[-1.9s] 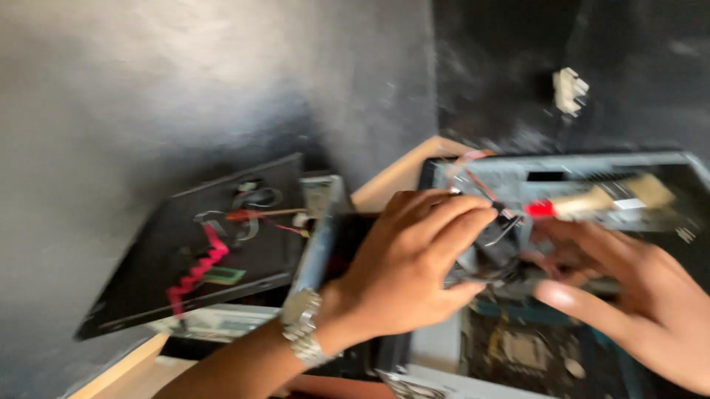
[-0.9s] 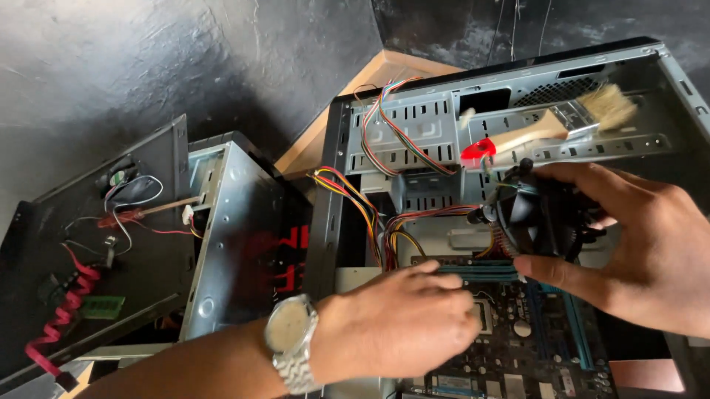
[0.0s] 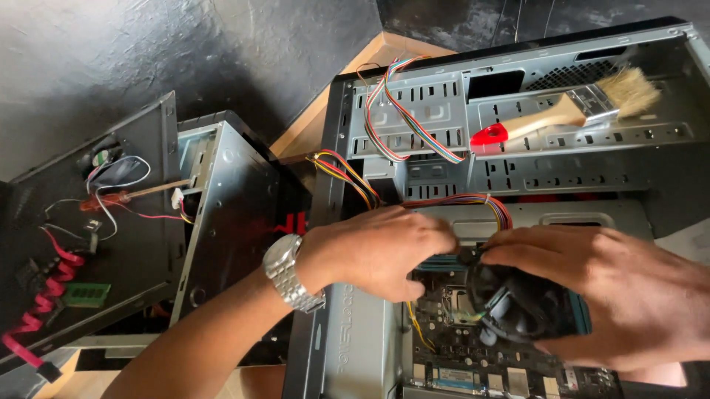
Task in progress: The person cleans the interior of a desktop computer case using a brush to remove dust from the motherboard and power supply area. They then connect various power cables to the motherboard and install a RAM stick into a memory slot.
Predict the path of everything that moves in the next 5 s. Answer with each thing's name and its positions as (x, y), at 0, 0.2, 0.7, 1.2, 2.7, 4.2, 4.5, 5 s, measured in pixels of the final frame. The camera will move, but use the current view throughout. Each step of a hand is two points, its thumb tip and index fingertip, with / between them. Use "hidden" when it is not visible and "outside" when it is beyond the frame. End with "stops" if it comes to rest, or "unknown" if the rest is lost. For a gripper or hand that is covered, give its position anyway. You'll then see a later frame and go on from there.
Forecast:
black CPU cooler fan: (519, 297) (516, 274) (474, 307) (456, 312) (467, 307) (477, 304) stops
yellow, red and black power cables: (372, 202) (370, 199) (368, 203) (368, 212) (367, 206) (355, 204) stops
left hand: (416, 283)/(433, 258) (423, 292)/(408, 280) (393, 278)/(405, 277) (391, 291)/(396, 303) (409, 317)/(402, 296) (400, 300)/(429, 285) stops
right hand: (546, 342)/(486, 260) (528, 317)/(491, 228) (494, 344)/(455, 266) (482, 352)/(441, 283) (514, 344)/(519, 288) (503, 265)/(504, 276) (504, 266)/(509, 277) (508, 265)/(511, 279)

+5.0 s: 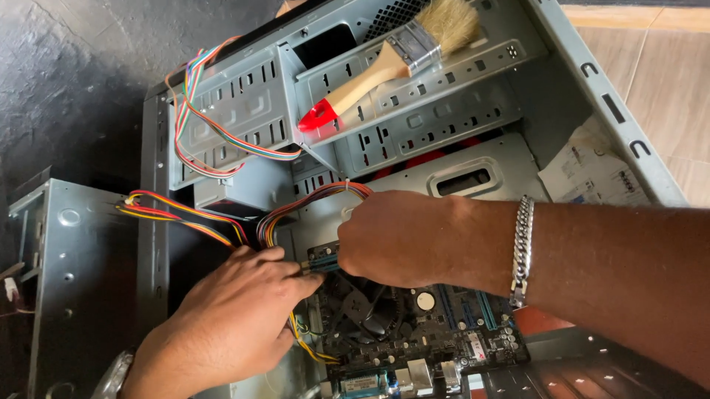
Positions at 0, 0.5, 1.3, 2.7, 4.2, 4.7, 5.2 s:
black CPU cooler fan: (359, 307) (367, 305) (369, 305) (346, 308) (314, 322) (342, 307) (341, 310)
yellow, red and black power cables: (222, 229) (229, 229) (230, 227) (218, 227) (200, 236) (205, 229) (189, 234)
left hand: (279, 326)/(315, 293) (284, 325)/(321, 289) (282, 325)/(324, 277) (287, 328)/(291, 313) (259, 330)/(266, 322) (266, 329)/(280, 323) (250, 330)/(261, 330)
right hand: (383, 255)/(391, 267) (386, 260)/(386, 275) (375, 247)/(376, 269) (369, 250)/(387, 257) (343, 341)/(338, 270) (406, 327)/(399, 291) (405, 327)/(391, 293)

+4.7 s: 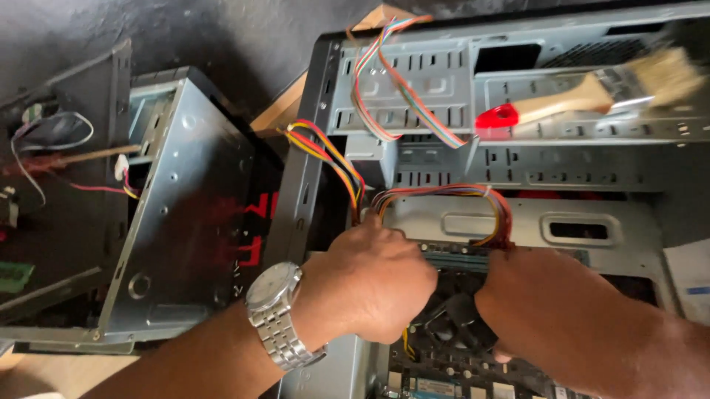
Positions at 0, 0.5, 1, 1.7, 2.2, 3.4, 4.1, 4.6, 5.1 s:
black CPU cooler fan: (457, 310) (453, 310) (458, 327) stops
yellow, red and black power cables: (353, 188) (353, 188) (348, 192) (342, 183) (350, 186) (336, 209) (330, 210) (322, 206) (321, 198)
left hand: (387, 305)/(392, 304) (385, 301)/(385, 305) (405, 292)/(428, 296) (414, 274)/(395, 295) (401, 300)/(377, 317) (372, 363)/(357, 363) (363, 354)/(346, 367) (356, 350)/(342, 366) (352, 346)/(345, 356)
right hand: (505, 352)/(510, 315) (501, 352)/(497, 314) (461, 242)/(454, 242) (437, 250)/(425, 231) (421, 246)/(402, 234) (410, 283)/(396, 280) (391, 306)/(385, 312) (410, 282)/(407, 297) (407, 284)/(407, 298)

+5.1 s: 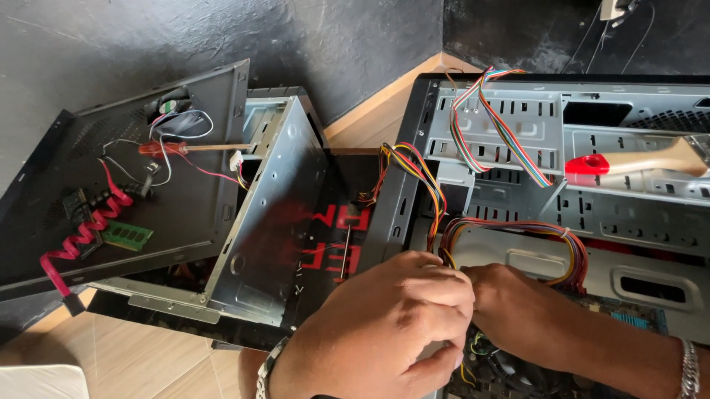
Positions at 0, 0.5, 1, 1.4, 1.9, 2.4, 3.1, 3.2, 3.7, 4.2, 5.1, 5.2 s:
black CPU cooler fan: (519, 364) (519, 364) (519, 364) (519, 364) (519, 364) (519, 364) (519, 364) (519, 364) (521, 350) (536, 360) stops
left hand: (458, 337)/(449, 345) (455, 335)/(444, 344) (454, 336)/(444, 345) (454, 337)/(443, 345) (454, 338)/(448, 348) (461, 350)/(449, 356) (513, 354)/(490, 353) (528, 360)/(513, 358) (506, 356)/(520, 342) (516, 349)/(515, 346) (525, 333)/(522, 325) (524, 336)/(524, 323)
right hand: (473, 305)/(473, 318) (480, 306)/(476, 320) (468, 315)/(451, 320) (470, 311)/(460, 321) (466, 305)/(466, 307) (481, 314)/(499, 303) (583, 300)/(580, 321) (585, 311)/(587, 332) (594, 383)/(598, 394) (627, 370)/(636, 384) outside outside

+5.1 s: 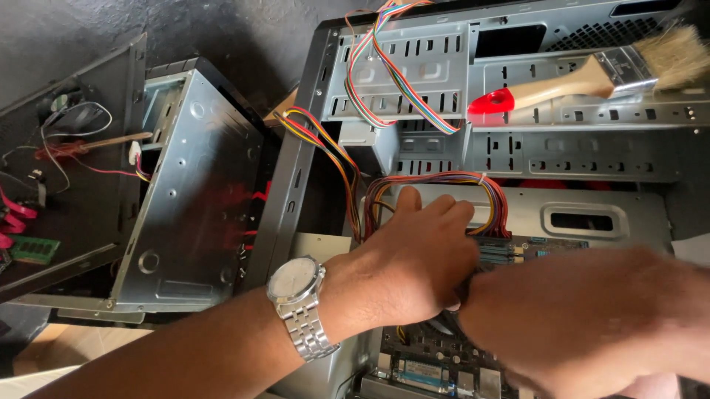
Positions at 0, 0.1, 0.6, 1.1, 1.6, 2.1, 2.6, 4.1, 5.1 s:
black CPU cooler fan: (457, 307) (457, 307) (456, 305) (448, 307) (442, 308) (446, 309) (452, 313) (454, 300) (454, 300)
yellow, red and black power cables: (347, 177) (347, 177) (347, 177) (347, 177) (347, 177) (347, 177) (347, 177) (344, 163) (336, 151)
left hand: (446, 284)/(443, 277) (446, 287)/(445, 274) (450, 306)/(439, 271) (433, 268)/(430, 274) (413, 312)/(405, 272) (413, 335)/(412, 289) (413, 313)/(412, 301) (395, 236)/(396, 262) (417, 260)/(399, 231)
right hand: (544, 353)/(550, 358) (580, 354)/(554, 341) (500, 289)/(498, 302) (484, 304)/(444, 295) (500, 334)/(466, 290) (491, 321)/(483, 307) (499, 344)/(495, 306) (487, 293)/(529, 271) (507, 231)/(531, 223)

